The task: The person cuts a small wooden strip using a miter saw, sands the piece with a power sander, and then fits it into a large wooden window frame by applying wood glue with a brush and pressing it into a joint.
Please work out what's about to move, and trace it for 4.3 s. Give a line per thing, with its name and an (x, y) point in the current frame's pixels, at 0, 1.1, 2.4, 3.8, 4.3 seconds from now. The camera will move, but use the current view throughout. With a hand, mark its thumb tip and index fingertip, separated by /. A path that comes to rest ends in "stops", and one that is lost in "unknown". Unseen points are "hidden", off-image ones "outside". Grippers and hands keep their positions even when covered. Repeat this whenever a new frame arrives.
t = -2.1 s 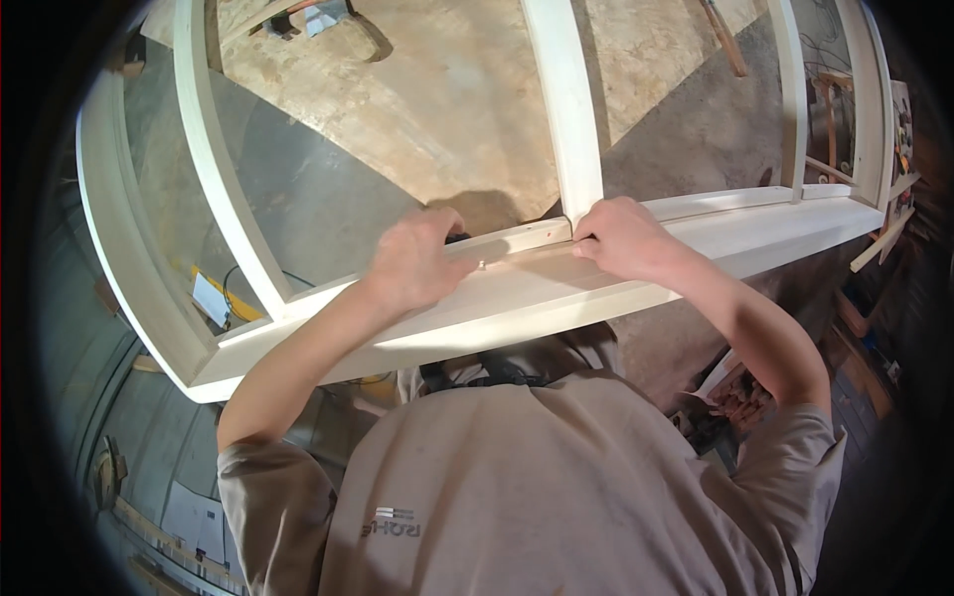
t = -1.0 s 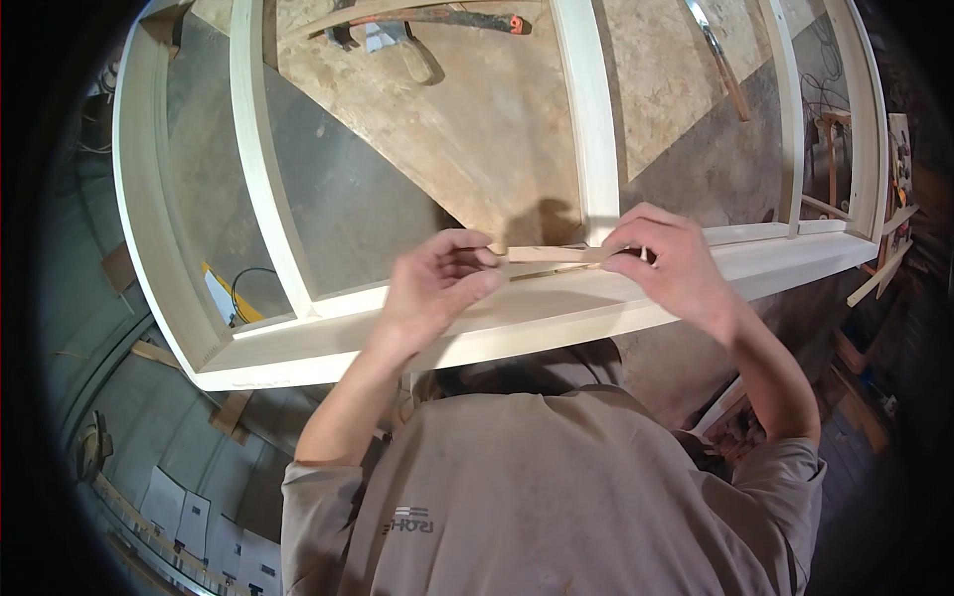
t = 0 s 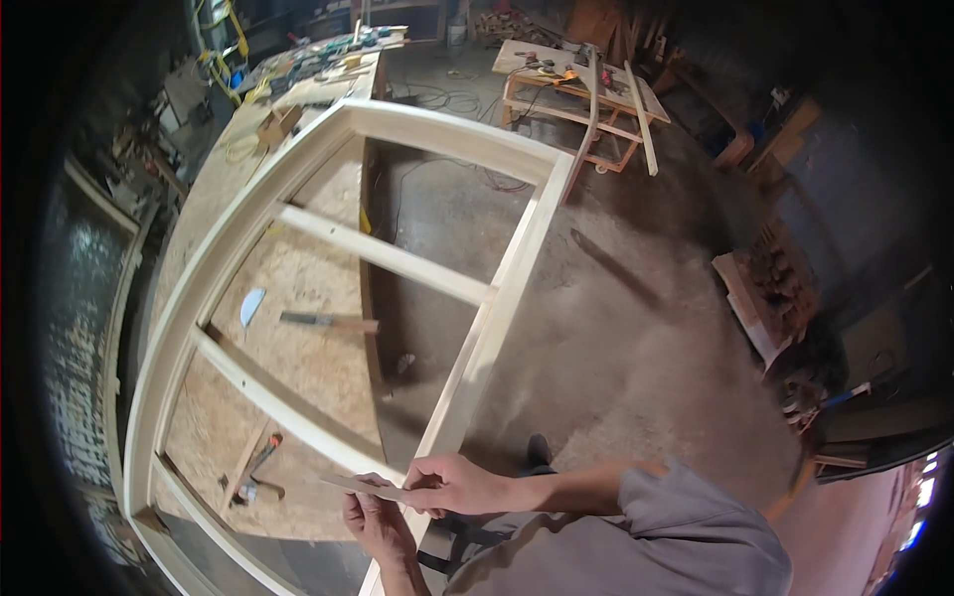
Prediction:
short wooden strip: (373, 487) (634, 173) (515, 89) (481, 52) (472, 45)
orbital sander with yellow pad: (547, 67) (547, 67) (547, 67) (496, 51) (486, 42)
left hand: (363, 488)/(369, 478) (632, 164)/(621, 159) (505, 84)/(513, 88) (479, 50)/(484, 55) (472, 44)/(476, 49)
right hand: (408, 497)/(413, 499) (678, 239)/(676, 241) (558, 93)/(559, 96) (500, 48)/(491, 47) (491, 40)/(480, 41)

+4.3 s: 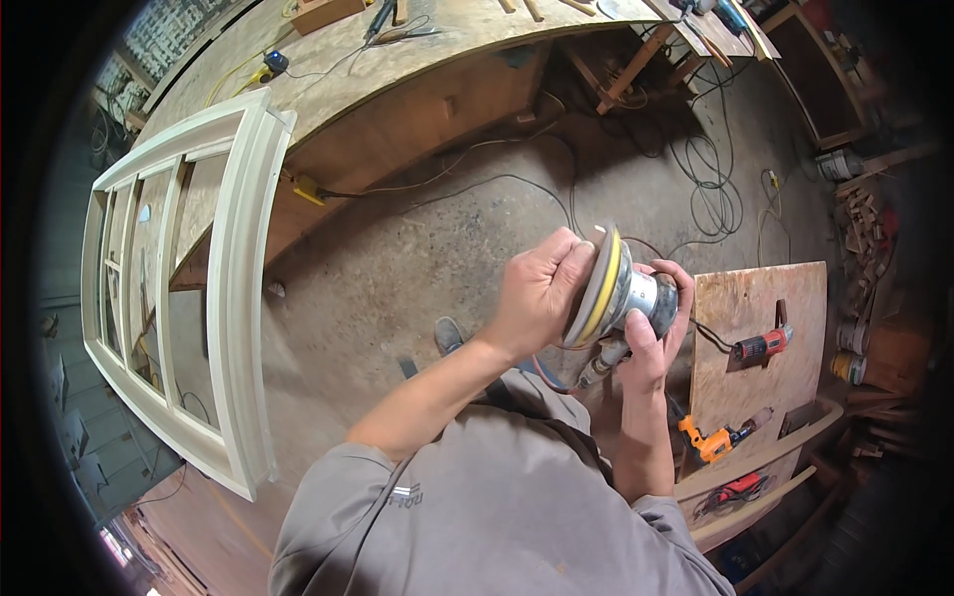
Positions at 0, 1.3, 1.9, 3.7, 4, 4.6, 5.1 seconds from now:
short wooden strip: (593, 246) (538, 234) (487, 267) (241, 514) (172, 439) (133, 373) (132, 369)
orbital sander with yellow pad: (626, 295) (674, 305) (724, 412) hidden hidden hidden hidden
left hand: (587, 245)/(584, 264) (532, 213)/(559, 232) (485, 270)/(486, 284) (241, 519)/(233, 522) (189, 489)/(182, 488) (161, 462)/(160, 460) (103, 384)/(103, 383)
right hand: (632, 315)/(660, 259) (685, 323)/(718, 285) (732, 405)/(744, 415) (250, 505)/(240, 501) (181, 450)/(176, 441) (136, 380)/(137, 372) (134, 372)/(136, 368)

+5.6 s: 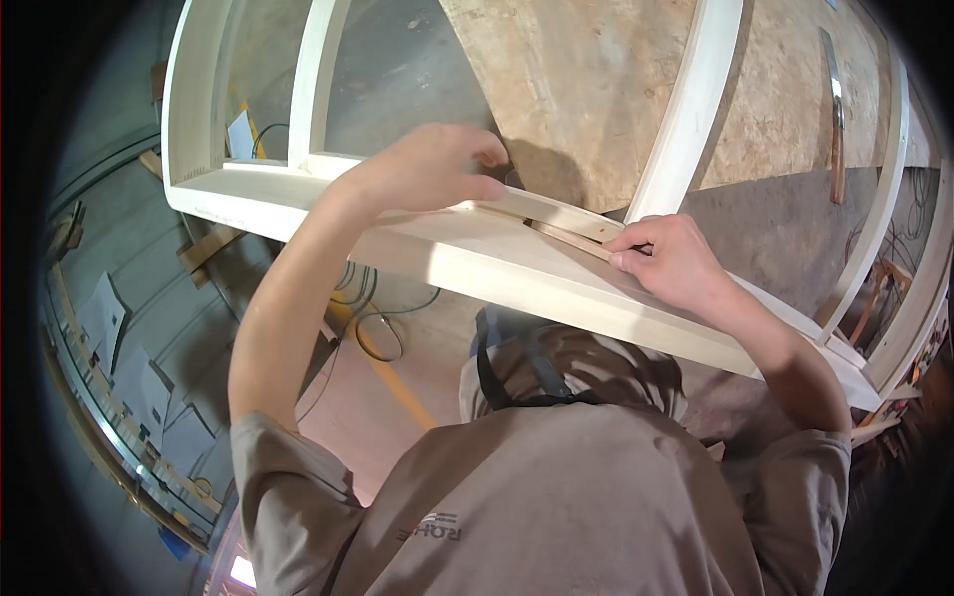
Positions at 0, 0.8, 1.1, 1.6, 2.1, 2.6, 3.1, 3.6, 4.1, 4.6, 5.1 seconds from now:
short wooden strip: (572, 240) (578, 244) (574, 241) (571, 238) (579, 242) (608, 253) (593, 275) (449, 308) (405, 499) (445, 484) (410, 483)
left hand: (496, 187)/(494, 159) (530, 227)/(514, 204) (525, 222)/(516, 202) (540, 196)/(523, 199) (538, 227)/(515, 205) (595, 252)/(610, 248) (583, 274)/(600, 275) (441, 294)/(441, 242) (403, 502)/(398, 494) (445, 487)/(446, 484) (497, 460)/(498, 461)
right hand: (620, 255)/(614, 247) (624, 259)/(637, 257) (635, 262)/(638, 261) (634, 260)/(634, 251) (638, 259)/(637, 255) (736, 259)/(732, 251) (726, 292)/(726, 283) (636, 276)/(632, 249) (434, 475)/(428, 470) (428, 470)/(428, 471) (382, 488)/(383, 487)

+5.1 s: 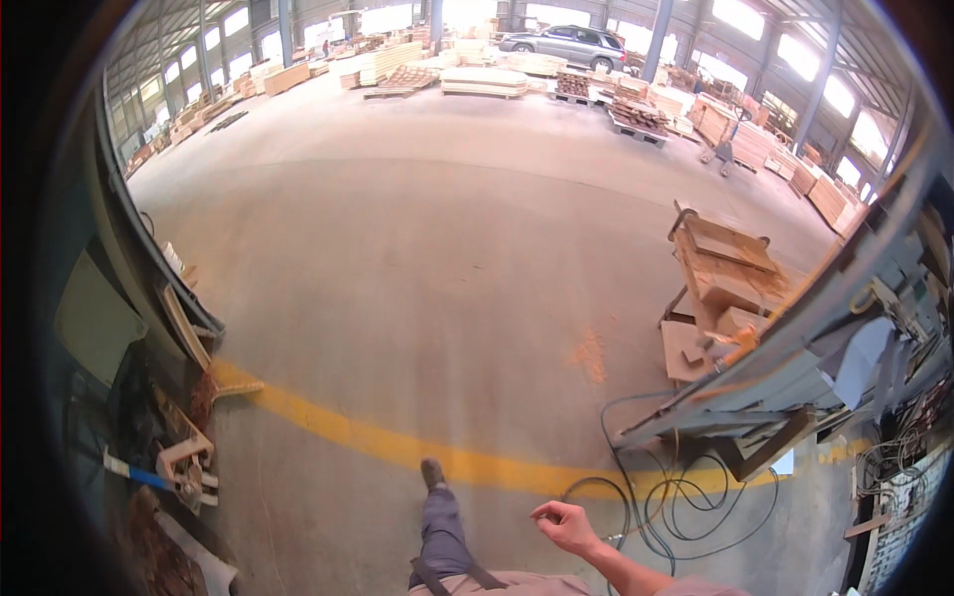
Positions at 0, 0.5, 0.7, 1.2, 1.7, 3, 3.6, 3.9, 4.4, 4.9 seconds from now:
short wooden strip: (427, 452) (393, 300) (444, 220) (493, 238) (617, 146) hidden (833, 263) (876, 282) (906, 331) (913, 365)
left hand: (383, 583)/(383, 584) (391, 308)/(389, 312) (438, 239)/(434, 241) (486, 253)/(478, 259) (612, 153)/(610, 155) (759, 218)/(757, 219) (824, 267)/(823, 269) (868, 290)/(868, 291) (899, 341)/(900, 342) (905, 377)/(906, 377)
right hand: (542, 518)/(536, 514) (553, 311)/(549, 308) (581, 253)/(577, 248) (631, 188)/(630, 190) (669, 173)/(668, 176) (803, 226)/(801, 228) (855, 272)/(854, 273) (873, 291)/(872, 292) (897, 334)/(896, 335) (907, 344)/(906, 345)

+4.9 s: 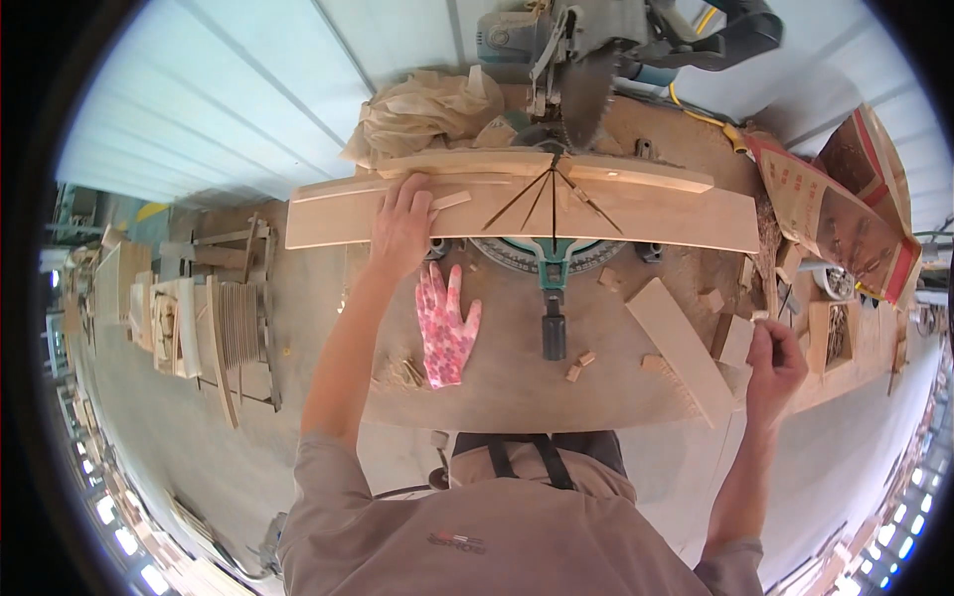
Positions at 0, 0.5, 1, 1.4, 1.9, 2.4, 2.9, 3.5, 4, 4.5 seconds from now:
short wooden strip: (441, 204) (429, 269) (482, 346) stops
long thin wooden strip: (373, 185) (373, 185) (391, 207) (487, 291) (537, 296) (536, 292) (546, 295) stops
miter saw: (596, 60) (596, 60) (596, 60) (596, 60) (596, 60) (596, 60) (584, 74) (594, 164) (590, 154) (597, 153)
left hand: (434, 207)/(428, 198) (439, 250)/(436, 243) (371, 223)/(369, 209) (492, 312)/(489, 300) (538, 317)/(541, 332) (537, 312)/(542, 331) (547, 304)/(549, 324) (550, 305)/(554, 321) (546, 337)/(551, 352) (548, 334)/(552, 345)
right hand: (759, 328)/(757, 322) (757, 169)/(754, 162) (775, 192)/(770, 184) (487, 393)/(492, 373) (525, 388)/(514, 396) (612, 336)/(610, 316) outside/(700, 15) (680, 194)/(687, 174) (684, 165)/(687, 173) (683, 129)/(689, 143)

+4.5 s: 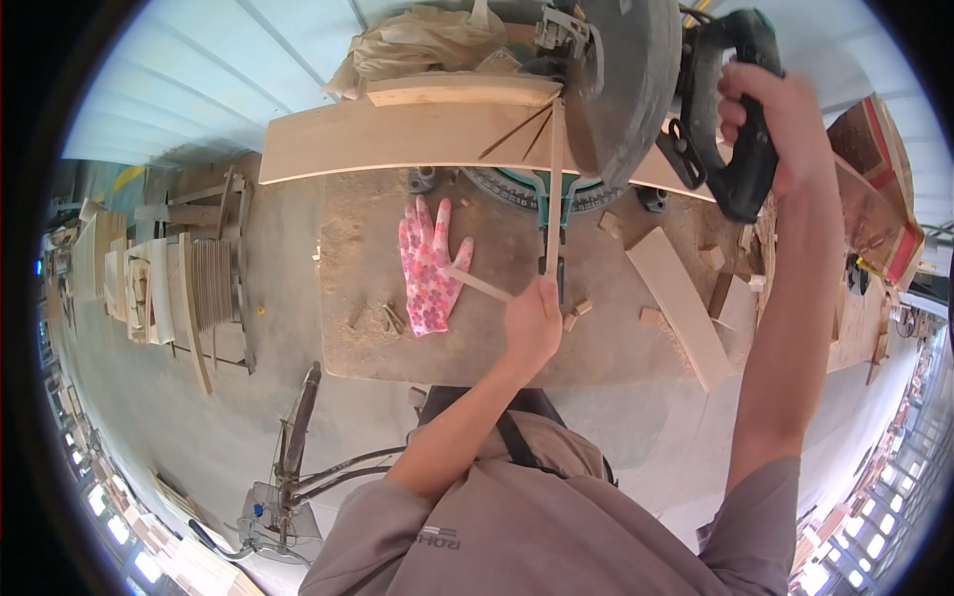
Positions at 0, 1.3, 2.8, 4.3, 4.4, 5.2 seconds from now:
long thin wooden strip: (553, 238) (557, 236) (557, 234) (452, 118) (437, 125) (430, 274)
miter saw: (626, 82) (611, 87) (604, 103) outside stops
left hand: (549, 277)/(552, 291) (556, 277)/(558, 292) (554, 276)/(555, 295) (395, 134)/(404, 115) (389, 136)/(398, 117) (440, 291)/(442, 276)
right hand: (726, 68)/(730, 83) (710, 117)/(716, 119) (684, 160)/(694, 155) (821, 39)/(809, 46) (802, 84)/(794, 90) (491, 305)/(498, 299)

